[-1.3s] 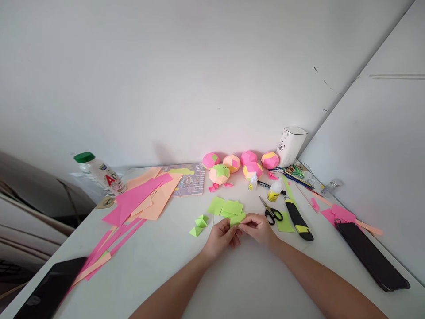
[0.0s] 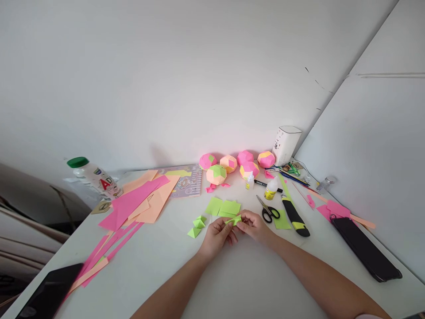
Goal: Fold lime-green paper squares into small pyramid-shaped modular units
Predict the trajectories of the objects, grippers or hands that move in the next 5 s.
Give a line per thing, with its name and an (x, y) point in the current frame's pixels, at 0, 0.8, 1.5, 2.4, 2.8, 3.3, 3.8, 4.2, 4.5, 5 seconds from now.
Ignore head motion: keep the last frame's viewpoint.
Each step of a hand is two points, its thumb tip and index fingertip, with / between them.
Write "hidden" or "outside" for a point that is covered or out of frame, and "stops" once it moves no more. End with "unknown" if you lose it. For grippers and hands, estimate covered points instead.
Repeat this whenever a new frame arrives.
left hand: (234, 222)/(235, 223) (236, 223)/(237, 229) (238, 225)/(238, 230) (239, 225)/(236, 231) (237, 224)/(235, 231) (238, 225)/(236, 231) (238, 228)/(235, 232) (238, 227)/(235, 232) (235, 224)/(231, 229) (233, 221)/(222, 223)

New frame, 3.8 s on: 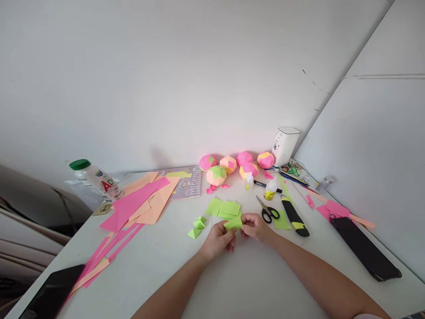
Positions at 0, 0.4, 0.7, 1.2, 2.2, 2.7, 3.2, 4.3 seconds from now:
lime-green paper square: (233, 224) (233, 223) (236, 220) (233, 217) (236, 220) (238, 215) (235, 221) (234, 220)
left hand: (238, 228)/(235, 232) (238, 227)/(234, 232) (235, 224)/(231, 230) (232, 221)/(222, 224) (236, 224)/(232, 226) (234, 221)/(234, 222) (230, 217)/(233, 224) (237, 224)/(236, 228)

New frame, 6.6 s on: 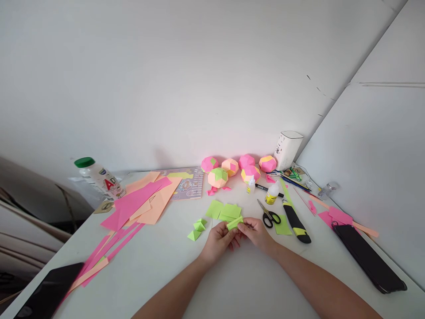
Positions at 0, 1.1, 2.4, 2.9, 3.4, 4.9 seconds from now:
left hand: (238, 227)/(236, 232) (235, 227)/(231, 233) (234, 227)/(230, 233) (233, 224)/(223, 226) (236, 229)/(237, 223) (234, 231)/(235, 220)

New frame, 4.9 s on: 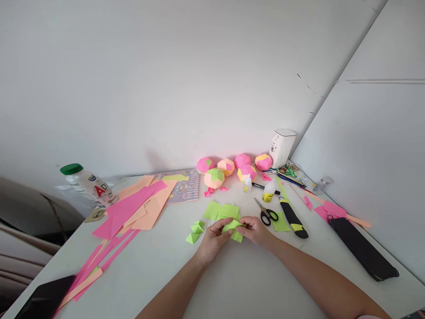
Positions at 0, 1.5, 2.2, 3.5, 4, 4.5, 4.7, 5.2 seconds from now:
left hand: (232, 230)/(233, 219) (236, 230)/(240, 226) (237, 231)/(240, 229) (233, 226)/(231, 226) (234, 226)/(231, 227) (228, 223)/(227, 228) (225, 221)/(225, 227) (235, 228)/(232, 233)

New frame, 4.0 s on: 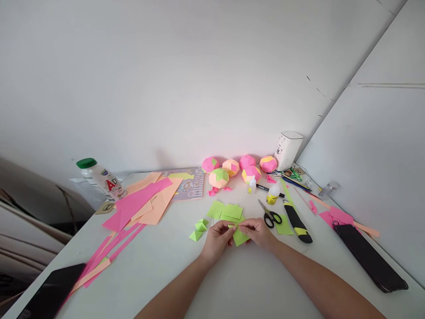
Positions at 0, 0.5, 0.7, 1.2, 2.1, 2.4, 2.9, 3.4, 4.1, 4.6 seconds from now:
left hand: (237, 226)/(234, 228) (232, 224)/(231, 228) (229, 221)/(228, 227) (239, 229)/(236, 234) (234, 227)/(232, 232) (233, 224)/(231, 227) (233, 223)/(230, 229) (231, 222)/(229, 223) (234, 226)/(230, 224) (237, 230)/(237, 219)
right hand: (240, 228)/(236, 228) (240, 228)/(236, 228) (240, 227)/(236, 226) (239, 231)/(238, 235) (241, 229)/(244, 232) (242, 227)/(246, 230) (245, 220)/(249, 225) (240, 228)/(246, 225) (240, 228)/(239, 222) (240, 230)/(243, 231)

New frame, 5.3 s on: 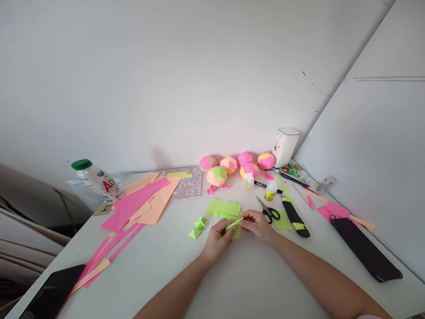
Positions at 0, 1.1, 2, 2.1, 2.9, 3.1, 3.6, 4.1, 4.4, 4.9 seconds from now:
left hand: (236, 226)/(239, 225) (237, 228)/(238, 230) (236, 226)/(235, 229) (235, 225)/(234, 230) (229, 220)/(229, 224) (236, 227)/(234, 230) (232, 225)/(229, 229) (231, 223)/(229, 228) (226, 218)/(225, 222) (232, 222)/(232, 220)

